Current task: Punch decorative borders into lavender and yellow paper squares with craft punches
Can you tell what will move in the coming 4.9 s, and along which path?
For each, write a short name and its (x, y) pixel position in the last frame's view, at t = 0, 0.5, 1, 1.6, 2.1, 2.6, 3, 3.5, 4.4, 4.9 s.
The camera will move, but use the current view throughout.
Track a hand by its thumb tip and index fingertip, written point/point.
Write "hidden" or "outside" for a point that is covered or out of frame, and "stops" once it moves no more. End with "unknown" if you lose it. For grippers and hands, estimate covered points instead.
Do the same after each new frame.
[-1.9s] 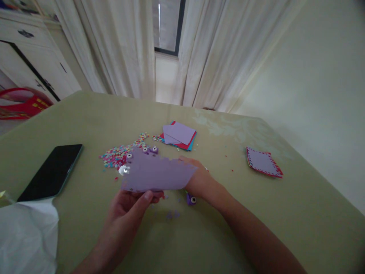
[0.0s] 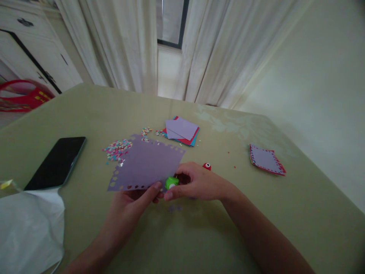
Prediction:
lavender paper square with punched border: (148, 164) (151, 161) (151, 161) (132, 154) (184, 189) (137, 160) (137, 159) (138, 159) (141, 170) (143, 169)
green craft punch: (172, 183) (170, 184) (169, 183) (176, 175) hidden hidden hidden hidden hidden hidden
purple craft punch: (157, 145) (157, 145) (157, 145) (157, 145) (157, 145) (175, 155) (168, 172) (169, 172) (169, 171) (168, 175)
left hand: (160, 183)/(158, 193) (160, 180)/(160, 195) (158, 181)/(158, 194) (144, 171)/(147, 182) (177, 205)/(176, 210) (157, 174)/(158, 185) (157, 175)/(157, 186) (156, 177)/(157, 185) (157, 182)/(160, 190) (158, 183)/(162, 192)
right hand: (162, 202)/(164, 193) (162, 197)/(157, 195) (159, 199)/(158, 197) (169, 184)/(173, 174) (164, 154)/(160, 145) (169, 164)/(168, 155) (161, 190)/(167, 168) (161, 191)/(169, 169) (161, 186)/(168, 169) (162, 180)/(164, 172)

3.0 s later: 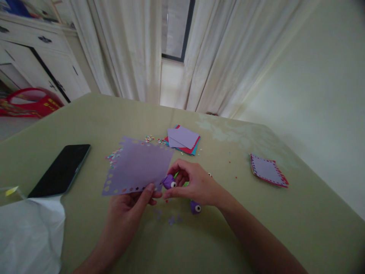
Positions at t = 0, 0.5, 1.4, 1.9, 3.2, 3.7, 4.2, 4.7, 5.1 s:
lavender paper square with punched border: (140, 167) (141, 168) (143, 179) (144, 178) (142, 185) (155, 187) (157, 186) (159, 185) (133, 171)
purple craft punch: (151, 170) (151, 170) (151, 170) (151, 170) (151, 170) (151, 170) (151, 170) (158, 172) (168, 175)
left hand: (159, 185)/(158, 196) (158, 186)/(158, 195) (158, 191)/(161, 200) (159, 193)/(163, 201) (161, 194)/(164, 198) (165, 199)/(168, 197) unknown
right hand: (162, 200)/(169, 177) (162, 201)/(170, 178) (163, 196)/(169, 178) (164, 190)/(165, 181) (159, 200)/(166, 199) (183, 166)/(182, 169) (163, 168)/(159, 161) (162, 184)/(162, 179) (161, 187)/(167, 170)

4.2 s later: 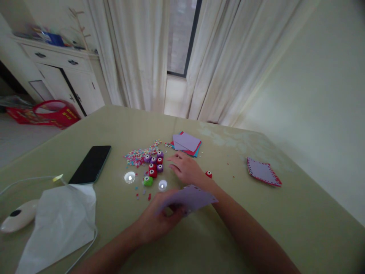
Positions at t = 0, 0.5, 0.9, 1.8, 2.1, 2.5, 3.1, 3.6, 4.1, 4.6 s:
lavender paper square with punched border: (166, 178) (168, 176) (149, 164) (153, 168) (152, 169) (151, 173) (150, 173) (162, 182) (190, 189) (168, 167)
purple craft punch: (160, 168) (168, 168) (176, 167) (176, 166) (175, 168) (174, 169) (176, 168) (200, 164) stops
right hand: (170, 166)/(167, 160) (170, 178)/(170, 175) (171, 175)/(175, 165) (171, 173)/(175, 166) (171, 169)/(172, 170) (169, 170)/(174, 176) (168, 174)/(171, 176) (198, 166)/(198, 167) (163, 168)/(159, 159) unknown

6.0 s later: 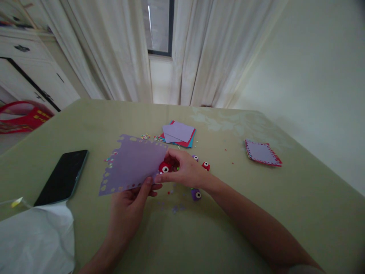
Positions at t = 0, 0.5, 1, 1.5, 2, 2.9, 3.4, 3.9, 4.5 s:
lavender paper square with punched border: (134, 164) (138, 165) (138, 165) (134, 176) (137, 166) (183, 211) (124, 183) (125, 177) (133, 178)
red craft punch: (165, 167) (165, 165) (165, 165) (166, 169) (187, 148) (181, 156) stops
green craft punch: (134, 185) (134, 185) (134, 185) (134, 185) (134, 185) (134, 185) (147, 175) (162, 163) (158, 164)
left hand: (155, 177)/(157, 183) (159, 179)/(159, 182) (160, 179)/(159, 181) (156, 177)/(157, 182) (157, 177)/(159, 182) (172, 228)/(179, 239) (147, 188)/(158, 204) (146, 181)/(154, 200) (152, 181)/(153, 202)
right hand: (154, 183)/(163, 167) (157, 164)/(162, 169) (156, 170)/(158, 170) (154, 181)/(157, 178) (177, 153)/(181, 154) (150, 180)/(147, 170) (153, 192)/(150, 188) (156, 173)/(160, 160) (155, 166)/(159, 161)

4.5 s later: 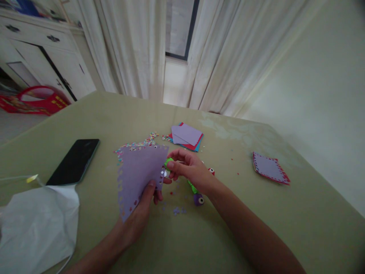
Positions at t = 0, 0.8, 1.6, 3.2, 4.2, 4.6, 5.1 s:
lavender paper square with punched border: (141, 174) (147, 177) (148, 176) (159, 192) (130, 173) (140, 175) (143, 176)
green craft punch: (169, 163) (173, 164) (172, 166) (202, 157) stops
red craft punch: hidden hidden hidden (159, 178) (174, 161) stops
left hand: (159, 179)/(158, 200) (158, 182)/(163, 195) (161, 183)/(161, 201) (174, 197)/(177, 207) (156, 176)/(164, 181) (163, 179)/(168, 189) (166, 180)/(170, 191)
right hand: (165, 165)/(167, 160) (163, 166)/(169, 172) (161, 170)/(166, 175) (158, 182)/(154, 175) (170, 162)/(167, 155) (166, 172)/(168, 160) (167, 172)/(170, 162)

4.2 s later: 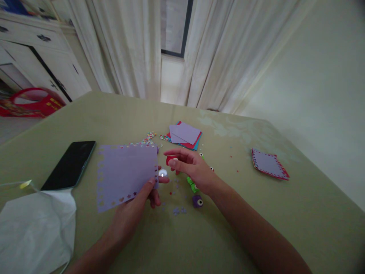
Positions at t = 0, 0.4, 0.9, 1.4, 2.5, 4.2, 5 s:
lavender paper square with punched border: (127, 174) (138, 176) (141, 177) (144, 180) (144, 181) (136, 175) (127, 167)
red craft punch: (172, 161) (171, 162) (171, 163) (170, 164) (171, 165) (208, 155) (208, 155)
left hand: (154, 177)/(163, 181) (161, 180)/(167, 190) (165, 181)/(169, 191) (164, 184)/(165, 202) (164, 185)/(164, 203) (156, 183)/(162, 205) (149, 172)/(157, 190)
right hand: (167, 162)/(165, 155) (164, 172)/(166, 160) (165, 173)/(168, 162) (165, 165)/(166, 160) (162, 169)/(167, 166) (153, 185)/(153, 175) (161, 173)/(166, 158)

